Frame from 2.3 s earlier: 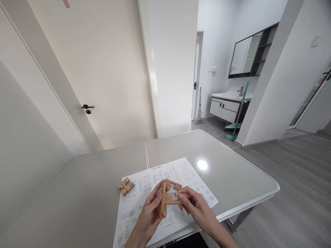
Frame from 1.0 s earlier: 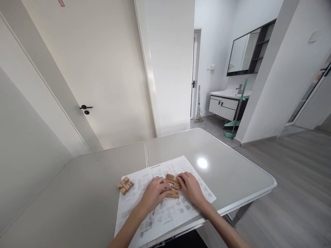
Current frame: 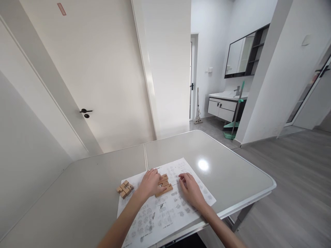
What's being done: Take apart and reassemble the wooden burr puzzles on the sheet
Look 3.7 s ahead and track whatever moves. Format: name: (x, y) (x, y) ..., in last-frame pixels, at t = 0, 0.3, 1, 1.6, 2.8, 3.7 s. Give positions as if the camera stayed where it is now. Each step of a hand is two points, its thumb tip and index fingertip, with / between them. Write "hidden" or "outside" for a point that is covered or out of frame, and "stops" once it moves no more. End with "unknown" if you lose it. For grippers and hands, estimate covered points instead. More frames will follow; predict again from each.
flat wooden piece with closed slot: (164, 191) (156, 187) (151, 183) (146, 180) stops
flat wooden piece with C-shaped notch: (164, 184) (154, 180) (142, 179) (142, 179) (140, 183) (140, 183)
flat wooden piece with notch and dark mark: (163, 178) (152, 176) hidden hidden (135, 182) (135, 182)
left hand: (166, 188)/(162, 184) (159, 183)/(150, 185) (147, 177)/(141, 180) (147, 181)/(143, 172) (133, 186)/(131, 176) (126, 191)/(123, 182)
right hand: (182, 179)/(179, 178) (182, 180)/(178, 179) (182, 179)/(178, 180) (182, 180)/(179, 180) (181, 180)/(179, 180) (182, 177)/(182, 168)

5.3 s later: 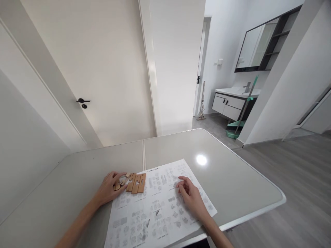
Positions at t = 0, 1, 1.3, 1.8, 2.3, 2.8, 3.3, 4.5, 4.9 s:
light notched wooden block: (117, 186) (116, 186) (116, 188) (106, 201) (106, 202) (106, 202) (100, 206) (103, 207) (128, 215)
light notched wooden block: (125, 180) (122, 182) (120, 184) (111, 197) (111, 197) (112, 197) (112, 199) (111, 201) (137, 210)
tan notched wooden block: (121, 183) (120, 183) (118, 185) (108, 199) (108, 200) (109, 200) (105, 203) (106, 205) (131, 214)
left hand: (125, 185)/(127, 175) (124, 185)/(125, 176) (125, 187)/(122, 180) (117, 198)/(111, 190) (117, 199)/(112, 190) (117, 200)/(111, 189) (110, 207)/(105, 195) (115, 204)/(112, 193) (140, 216)/(137, 198)

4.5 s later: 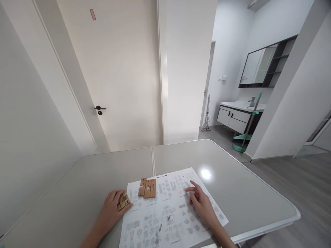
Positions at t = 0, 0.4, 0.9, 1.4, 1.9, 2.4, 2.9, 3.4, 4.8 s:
light notched wooden block: (119, 205) (144, 212) (173, 209) (170, 210) (169, 209) (165, 199) (165, 199) (164, 197) (160, 198)
light notched wooden block: (126, 199) (153, 209) (180, 206) (178, 206) (180, 207) (177, 192) (177, 189) (174, 191) (171, 197)
tan notched wooden block: (123, 202) (149, 211) (180, 206) (178, 207) (173, 212) stops
left hand: (130, 203)/(127, 193) (155, 215)/(152, 198) (186, 222)/(180, 197) (178, 220)/(173, 201) (178, 226)/(173, 200) (172, 209)/(166, 191) (170, 206)/(165, 189) (169, 204)/(163, 187) (156, 193)/(164, 195)
right hand: (191, 192)/(190, 182) (191, 192)/(190, 183) (190, 191)/(188, 186) (183, 205)/(180, 192) (182, 221)/(177, 198) (179, 196)/(175, 185) (179, 193)/(174, 189) (180, 193)/(173, 191) (177, 194)/(173, 196)

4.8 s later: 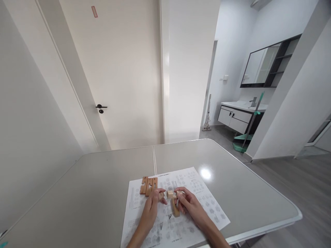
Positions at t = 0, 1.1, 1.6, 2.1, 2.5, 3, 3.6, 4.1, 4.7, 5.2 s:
light notched wooden block: (161, 196) (162, 192) (165, 192) (166, 197) (167, 202) (169, 205) (170, 206) stops
light notched wooden block: (172, 195) (172, 195) (173, 195) (174, 195) (172, 205) (170, 212) (169, 213) (171, 212) (172, 209) (171, 205)
left hand: (158, 191)/(165, 193) (164, 194)/(166, 194) (163, 194)/(163, 186) (164, 194)/(166, 200) (165, 195)/(168, 201) (169, 199)/(171, 203) (171, 202)/(170, 207) (173, 204)/(171, 207) (174, 206)/(170, 207) (173, 205)/(171, 204)
right hand: (178, 192)/(174, 194) (178, 193)/(174, 194) (179, 193)/(174, 194) (180, 191)/(175, 194) (176, 198)/(171, 202) (175, 203)/(173, 206) (174, 206)/(174, 205) (175, 202)/(175, 205) (175, 202)/(174, 204) (175, 200)/(174, 203)

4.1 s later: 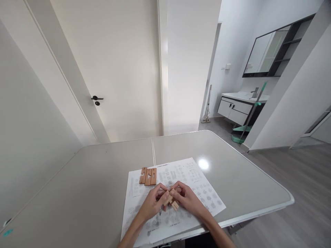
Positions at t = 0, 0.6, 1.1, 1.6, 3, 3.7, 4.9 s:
light notched wooden block: (169, 195) (168, 195) (169, 196) (172, 196) (164, 187) (169, 191) (170, 195)
light notched wooden block: (168, 200) (170, 198) (169, 193) (168, 189) (161, 181) (165, 185) (167, 186)
tan notched wooden block: (175, 205) (175, 205) (175, 205) hidden (176, 185) (174, 198) (170, 191)
left hand: (170, 193)/(168, 196) (171, 195)/(168, 196) (171, 194)/(168, 193) (176, 206)/(171, 185) (169, 192)/(161, 177) (172, 197)/(166, 180) (173, 200)/(170, 180)
right hand: (172, 191)/(172, 194) (172, 191)/(171, 193) (172, 190)/(171, 191) (175, 185)/(175, 190) (175, 190)/(175, 187) (174, 184)/(172, 185) (176, 192)/(178, 184)

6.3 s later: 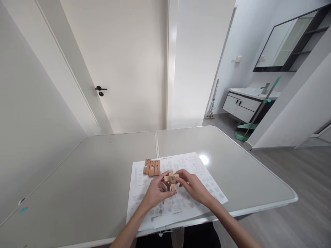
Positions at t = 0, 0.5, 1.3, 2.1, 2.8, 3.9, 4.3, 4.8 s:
flat wooden piece with closed slot: (157, 168) (157, 168) (157, 167) (173, 186) (180, 186) (186, 193) (187, 195) (187, 227)
flat wooden piece with C-shaped notch: (152, 168) (152, 168) (153, 165) (169, 182) stops
flat wooden piece with notch and dark mark: (146, 167) (146, 167) (147, 165) (164, 178) (164, 178) (172, 192) (174, 195) (182, 202)
light notched wooden block: (173, 186) (175, 188) (195, 156) stops
light notched wooden block: (170, 178) (171, 183) (194, 154) stops
tan notched wooden block: (173, 180) (176, 183) (196, 155) stops
left hand: (177, 192)/(173, 171) (176, 194)/(174, 173) (159, 173)/(159, 163) (170, 191)/(175, 178) (161, 178)/(160, 185) (167, 186)/(164, 199) (169, 188)/(166, 200) (175, 192)/(173, 205)
right hand: (177, 177)/(175, 178) (176, 176)/(179, 188) (197, 153)/(199, 158) (181, 185)/(180, 178) (178, 195)/(183, 177) (186, 214)/(189, 180) (188, 218)/(189, 183) (193, 214)/(193, 190)

